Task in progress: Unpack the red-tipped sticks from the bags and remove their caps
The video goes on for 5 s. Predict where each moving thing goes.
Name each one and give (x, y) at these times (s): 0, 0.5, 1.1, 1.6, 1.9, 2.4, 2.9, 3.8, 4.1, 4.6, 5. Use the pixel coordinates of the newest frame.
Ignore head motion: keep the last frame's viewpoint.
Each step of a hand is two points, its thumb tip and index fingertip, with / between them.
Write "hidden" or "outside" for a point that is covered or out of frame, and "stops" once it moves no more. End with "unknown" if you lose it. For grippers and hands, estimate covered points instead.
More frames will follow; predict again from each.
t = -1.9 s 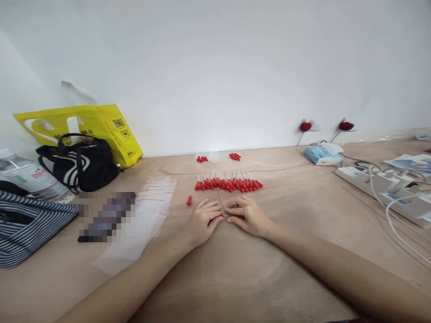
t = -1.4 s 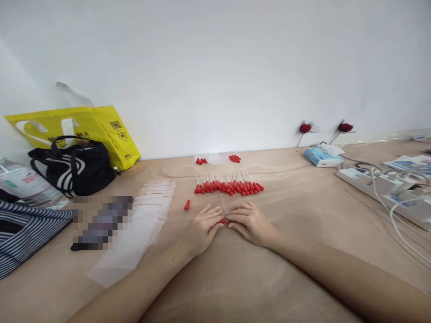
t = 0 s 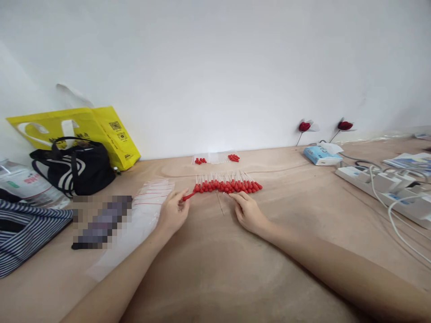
red rubber cap: (187, 196) (178, 201) hidden hidden hidden hidden (178, 203) stops
clear dropper tube: (231, 196) (218, 198) (210, 209) (200, 210) (203, 208) (211, 206) (220, 202) stops
red rubber cap: hidden (195, 191) (194, 191) (188, 188) (189, 181) (196, 196) (220, 221) (223, 228) (224, 229) (215, 221) (192, 198)
clear dropper tube: hidden hidden (197, 181) (193, 179) (195, 174) (204, 186) (234, 216) (231, 226) (232, 228) (232, 221) (232, 201)
left hand: (189, 200)/(190, 191) (185, 200)/(181, 201) (201, 190)/(197, 189) (192, 184)/(193, 186) (187, 182)/(189, 186) (195, 200)/(199, 197) (215, 224)/(226, 220) (223, 230)/(228, 229) (221, 231)/(223, 234) (211, 222)/(217, 220) (191, 201)/(192, 193)
right hand: (238, 205)/(227, 197) (221, 204)/(219, 204) (236, 228)/(230, 212) (206, 231)/(199, 219) (197, 217)/(196, 218) (216, 205)/(214, 208) (240, 225)/(236, 205) (233, 231)/(225, 227) (233, 233)/(227, 230) (236, 225)/(228, 217) (241, 210)/(231, 206)

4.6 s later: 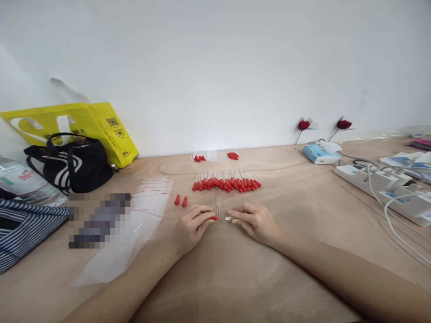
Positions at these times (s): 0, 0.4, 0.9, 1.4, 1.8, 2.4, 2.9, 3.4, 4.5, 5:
red rubber cap: (213, 218) (191, 196) (187, 198) (189, 199) (189, 199) (189, 199) (189, 199) (189, 199) (189, 199) hidden
clear dropper tube: (230, 218) (231, 199) (220, 199) (222, 202) stops
red rubber cap: hidden hidden (195, 188) (193, 187) (190, 182) (220, 215) (221, 218) (223, 222) (209, 216) (196, 200)
clear dropper tube: hidden hidden hidden (197, 177) (192, 170) (229, 213) (228, 216) (229, 221) (233, 214) (232, 198)
left hand: (210, 219)/(215, 217) (190, 199)/(191, 190) (194, 200)/(190, 195) (194, 184)/(190, 192) (190, 181)/(187, 189) (219, 218)/(220, 219) (220, 220)/(225, 214) (219, 223)/(227, 220) (205, 218)/(210, 216) (195, 202)/(196, 193)
right hand: (235, 222)/(227, 214) (240, 207)/(230, 204) (220, 203)/(219, 202) (228, 210)/(226, 207) (241, 214)/(237, 212) (236, 219)/(227, 212) (236, 218)/(226, 216) (234, 224)/(226, 219) (243, 218)/(234, 211) (242, 206)/(235, 204)

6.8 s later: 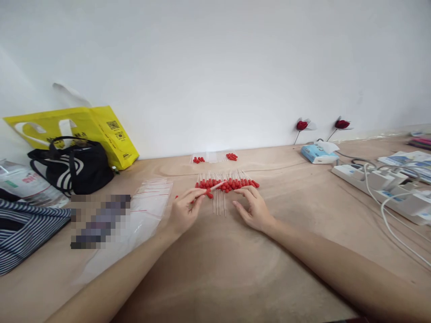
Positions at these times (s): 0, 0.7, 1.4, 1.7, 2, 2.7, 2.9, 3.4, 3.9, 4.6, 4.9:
red rubber cap: (207, 190) (219, 217) (220, 221) (202, 213) (202, 206) (200, 203) (199, 203) stops
clear dropper tube: (219, 184) (227, 215) (227, 220) (230, 212) (232, 201) (218, 197) (213, 198) hidden hidden hidden hidden
red rubber cap: hidden hidden hidden hidden hidden hidden hidden (199, 185) (200, 190) (218, 219) (220, 220)
clear dropper tube: hidden hidden hidden hidden hidden hidden hidden hidden (207, 182) (228, 218) (227, 219)
left hand: (203, 196)/(208, 193) (221, 225)/(225, 213) (217, 223)/(220, 226) (206, 218)/(212, 219) (201, 209)/(206, 205) (210, 200)/(210, 197) (199, 198)/(200, 196) (205, 183)/(201, 184) (201, 192)/(200, 194) (220, 224)/(224, 215) (220, 223)/(224, 219)
right hand: (236, 204)/(233, 192) (231, 218)/(224, 216) (230, 222)/(221, 223) (236, 217)/(227, 217) (238, 208)/(228, 201) (221, 198)/(215, 199) (214, 202)/(213, 206) (217, 205)/(219, 203) (242, 207)/(238, 201) (230, 220)/(223, 216) (230, 222)/(220, 219)

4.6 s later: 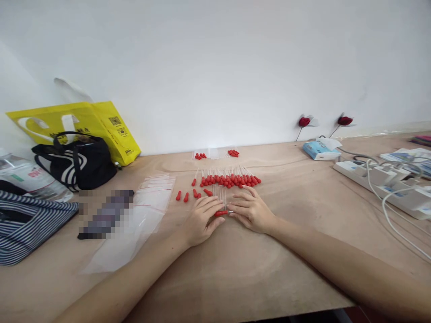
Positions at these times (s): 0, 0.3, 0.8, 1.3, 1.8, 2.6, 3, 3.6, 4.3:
red rubber cap: (220, 214) (222, 214) (223, 217) (202, 202) (186, 192) (188, 197) hidden hidden hidden
clear dropper tube: (230, 212) (229, 213) (229, 215) (235, 201) (225, 191) (221, 198) (225, 200) hidden hidden
red rubber cap: (194, 182) (194, 182) (194, 182) (194, 182) (194, 182) (195, 183) (191, 178) (221, 212) (223, 212)
clear dropper tube: (197, 174) (197, 174) (197, 174) (197, 174) (197, 174) (197, 173) (195, 170) (231, 211) (230, 211)
left hand: (222, 218)/(226, 209) (222, 217)/(226, 213) (220, 218)/(226, 219) (201, 204)/(207, 198) (187, 194)/(188, 187) (192, 181)/(190, 188) (194, 180)/(189, 189) (217, 213)/(217, 214) (221, 214)/(226, 211)
right hand: (232, 214)/(225, 210) (232, 215)/(223, 213) (234, 217)/(224, 217) (242, 207)/(231, 199) (228, 193)/(223, 195) (209, 205)/(213, 202) (234, 198)/(233, 201) (234, 214)/(228, 206) (236, 213)/(224, 212)

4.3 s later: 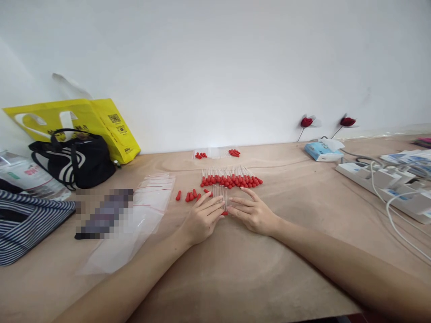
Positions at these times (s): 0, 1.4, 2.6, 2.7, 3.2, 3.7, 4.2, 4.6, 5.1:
red rubber cap: (224, 214) (192, 191) (192, 192) (193, 193) hidden hidden hidden hidden hidden
clear dropper tube: (232, 213) (234, 193) (222, 197) (221, 197) hidden hidden hidden hidden hidden
red rubber cap: hidden hidden hidden (202, 184) (202, 184) (202, 181) (216, 210) (221, 212) (221, 215)
clear dropper tube: hidden hidden hidden hidden hidden (204, 172) (227, 207) (229, 211) (227, 214)
left hand: (222, 215)/(227, 212) (194, 193)/(196, 187) (198, 192)/(196, 190) (199, 193)/(198, 191) (201, 180)/(198, 184) (202, 177)/(201, 184) (213, 213)/(215, 213) (220, 216)/(223, 209) (220, 217)/(224, 214)
right hand: (237, 214)/(225, 213) (244, 201)/(236, 198) (226, 204)/(219, 198) (226, 203)/(218, 197) (239, 204)/(228, 199) (245, 208)/(237, 203) (236, 214)/(228, 199) (233, 212)/(223, 210) (233, 216)/(223, 214)

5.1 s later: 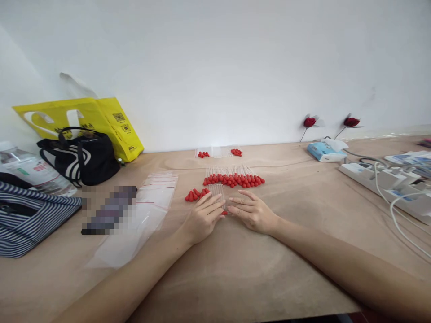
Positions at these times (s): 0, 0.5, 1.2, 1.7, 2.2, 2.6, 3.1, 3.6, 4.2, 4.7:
red rubber cap: (224, 213) (224, 214) (189, 195) (189, 194) hidden hidden hidden hidden hidden hidden
clear dropper tube: (230, 212) (230, 214) (231, 190) (224, 192) (227, 197) (227, 197) hidden hidden hidden hidden
red rubber cap: hidden hidden hidden (206, 182) (208, 180) (206, 174) (223, 214) stops
clear dropper tube: hidden hidden hidden hidden hidden (209, 165) (232, 212) stops
left hand: (223, 214)/(227, 212) (220, 214)/(227, 214) (194, 196)/(192, 191) (198, 188)/(193, 188) (213, 175)/(207, 182) (207, 175)/(204, 181) (221, 214)/(220, 215) (225, 215)/(229, 210) (223, 216)/(228, 217) (220, 215)/(227, 217)
right hand: (235, 214)/(226, 212) (237, 214)/(228, 214) (239, 197)/(230, 193) (228, 195)/(223, 194) (237, 196)/(233, 197) (249, 200)/(244, 197) (236, 213)/(229, 207) (234, 214)/(226, 211) (237, 215)/(228, 216) (236, 215)/(229, 215)

